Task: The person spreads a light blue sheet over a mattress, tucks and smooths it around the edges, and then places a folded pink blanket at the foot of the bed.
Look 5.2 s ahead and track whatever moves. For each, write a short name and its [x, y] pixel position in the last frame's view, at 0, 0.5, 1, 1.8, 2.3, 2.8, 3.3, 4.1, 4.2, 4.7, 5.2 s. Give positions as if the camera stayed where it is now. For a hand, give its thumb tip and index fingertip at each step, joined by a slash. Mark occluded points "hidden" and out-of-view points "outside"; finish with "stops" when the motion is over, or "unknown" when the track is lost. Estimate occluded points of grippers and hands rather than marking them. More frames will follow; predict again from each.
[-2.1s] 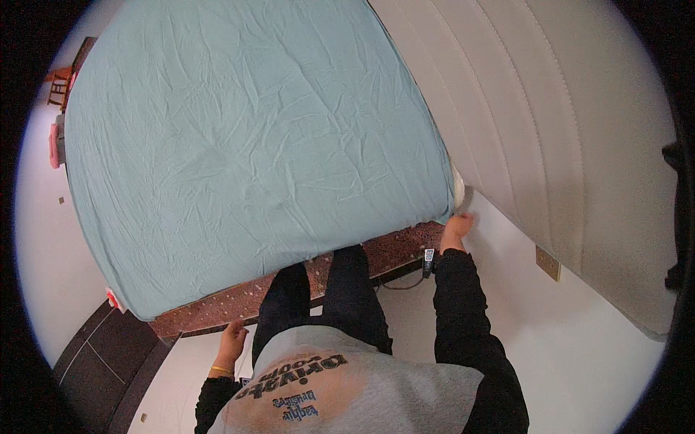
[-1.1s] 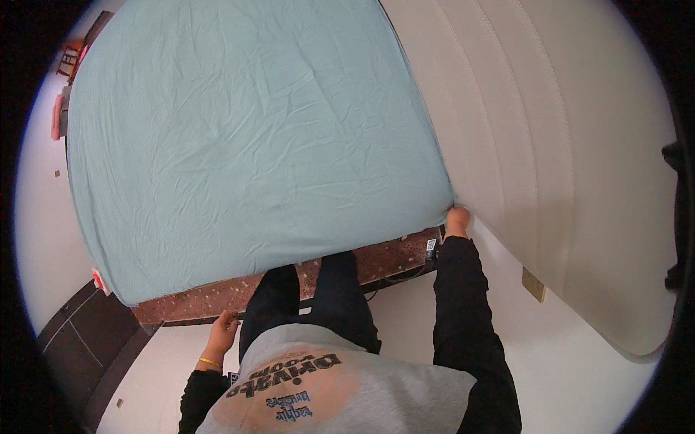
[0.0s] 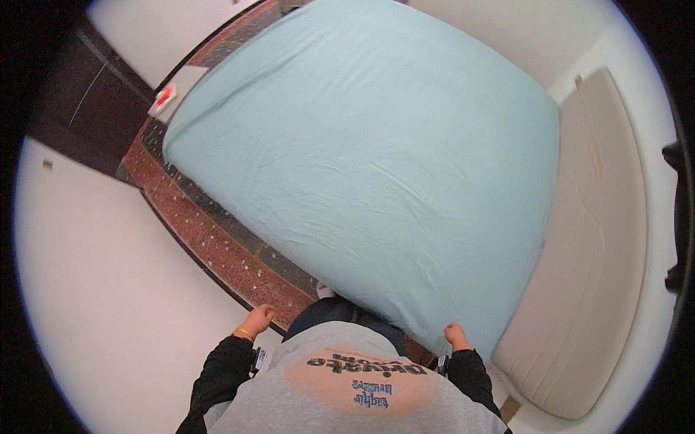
light blue bed sheet: [391, 152] [391, 152] [391, 152] [391, 152] [391, 152] [391, 152] [391, 152] [248, 76] [247, 74] [241, 79] [234, 84]
left hand: [272, 314]/[271, 308] [236, 315]/[235, 310] [205, 278]/[206, 275] [137, 202]/[139, 202] [136, 193]/[138, 194] [131, 179]/[133, 179] [118, 143]/[120, 143] [123, 144]/[125, 143] [123, 145]/[125, 145] [121, 152]/[123, 151] [111, 156]/[113, 156]
right hand: [445, 329]/[446, 327] [364, 270]/[369, 263] [324, 212]/[326, 211] [199, 152]/[203, 152] [196, 131]/[199, 130] [179, 128]/[183, 130] [188, 172]/[192, 172] [170, 159]/[171, 163] [169, 159]/[169, 162] [181, 151]/[185, 156] [182, 148]/[184, 148]

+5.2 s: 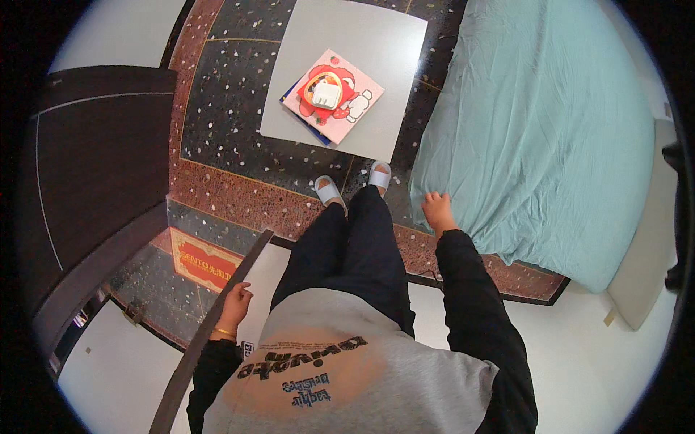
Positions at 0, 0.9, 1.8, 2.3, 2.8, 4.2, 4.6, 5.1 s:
light blue bed sheet: [554, 136] [550, 145] [553, 154] [548, 154] [563, 150] [580, 110] stops
left hand: [249, 293]/[249, 285] [239, 286]/[239, 279] [241, 265]/[243, 258] [238, 271]/[239, 265] [241, 251]/[245, 245] [245, 251]/[246, 244] [204, 223]/[204, 217] [180, 194]/[182, 194]
right hand: [429, 209]/[428, 205] [425, 226]/[425, 228] [429, 230]/[425, 231] [457, 238]/[456, 230] [440, 263]/[438, 259] [413, 238]/[413, 234] [404, 141]/[406, 141] [206, 67]/[215, 63]

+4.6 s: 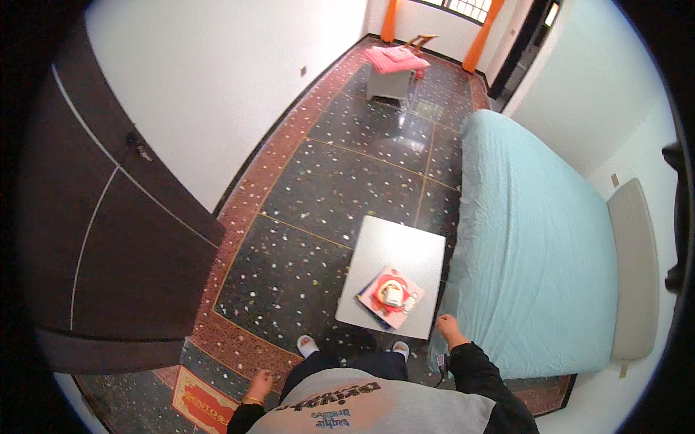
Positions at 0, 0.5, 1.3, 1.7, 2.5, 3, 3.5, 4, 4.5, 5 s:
folded pink blanket stack: [395, 59] [395, 59] [395, 59] [395, 59] [395, 59] [407, 62] [403, 81] [403, 77] [395, 74] [416, 65]
left hand: [271, 377]/[269, 372] [237, 347]/[237, 347] [234, 218]/[234, 219] [268, 136]/[267, 139] [390, 72]/[389, 75] [401, 68]/[401, 70] [383, 77]/[369, 84] [380, 73]/[381, 79] [367, 69]/[364, 76] [400, 55]/[398, 57]
right hand: [434, 322]/[434, 322] [333, 265]/[334, 262] outside/[300, 0] outside/[342, 2] [444, 58]/[444, 60] [451, 54]/[450, 56] [451, 63]/[450, 66] [449, 86]/[448, 88] [418, 87]/[422, 95] [426, 85]/[427, 89]

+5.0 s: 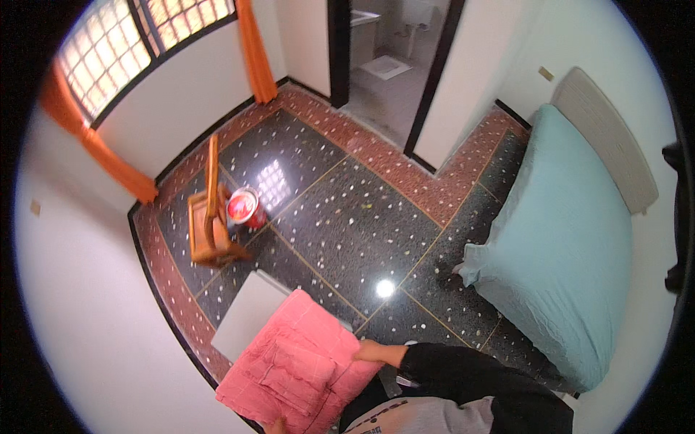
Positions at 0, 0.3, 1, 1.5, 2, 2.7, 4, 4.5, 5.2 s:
folded pink blanket stack: [299, 367] [392, 271] [522, 149] [558, 153] [564, 123] [582, 117] [514, 137] [408, 115] [418, 133]
left hand: [285, 414]/[270, 401] [343, 326]/[336, 315] [490, 146]/[486, 144] [537, 138]/[532, 138] [549, 110]/[545, 112] [563, 103]/[560, 106] [479, 113]/[475, 119] [351, 124]/[363, 125] [253, 253]/[256, 258]
right hand: [352, 357]/[350, 348] [447, 297]/[445, 292] [537, 201]/[534, 202] [566, 188]/[563, 193] [577, 154]/[575, 159] [595, 146]/[593, 151] [446, 160]/[443, 167] [221, 174]/[224, 172] [131, 234]/[134, 233]

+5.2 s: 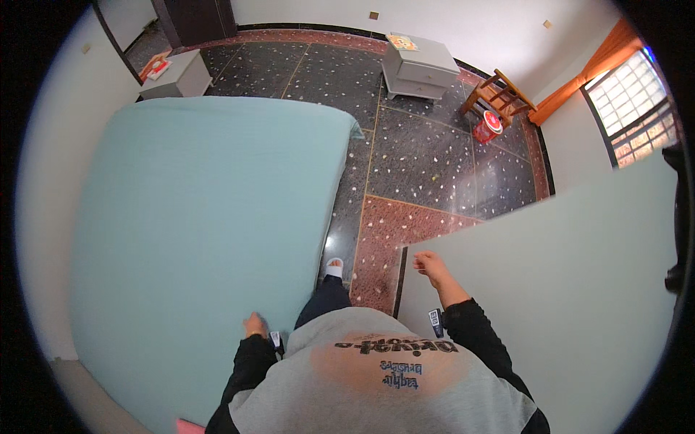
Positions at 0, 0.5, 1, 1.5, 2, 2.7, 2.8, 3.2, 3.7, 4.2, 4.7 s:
left hand: [263, 321]/[259, 317] [303, 143]/[296, 145] [273, 173]/[273, 176] [250, 53]/[252, 54] [243, 90]/[243, 93] [169, 58]/[167, 62] [168, 61]/[167, 65] [183, 62]/[182, 64] [150, 65]/[152, 67] [156, 53]/[158, 54] [148, 54]/[150, 55]
right hand: [418, 254]/[416, 257] [465, 199]/[463, 198] [434, 91]/[436, 93] [393, 57]/[395, 58] [297, 12]/[297, 14] [256, 15]/[257, 16] [245, 14]/[246, 14] [184, 21]/[184, 22] [164, 28]/[166, 28] [128, 58]/[129, 57] [117, 67]/[118, 65]

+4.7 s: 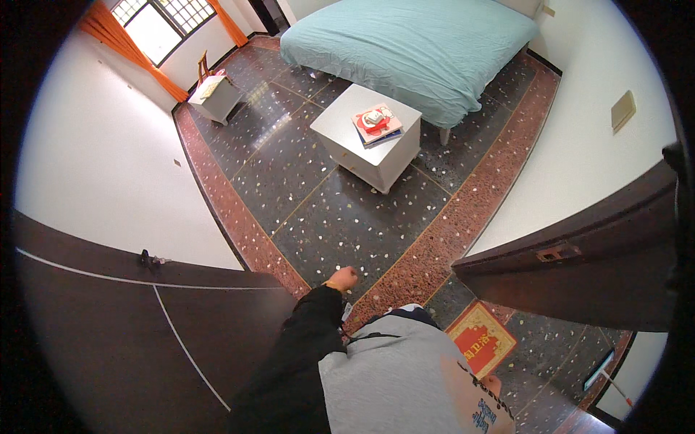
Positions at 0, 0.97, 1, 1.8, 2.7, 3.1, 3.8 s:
left hand: [356, 278]/[355, 274] [404, 319]/[403, 317] [404, 320]/[402, 319] [488, 314]/[485, 310] [602, 317]/[599, 316] [620, 345]/[619, 342] [590, 418]/[591, 418]
right hand: [485, 376]/[481, 384] [486, 426]/[487, 428] [485, 426]/[485, 428] [482, 428]/[480, 429] [543, 431]/[541, 432] outside outside

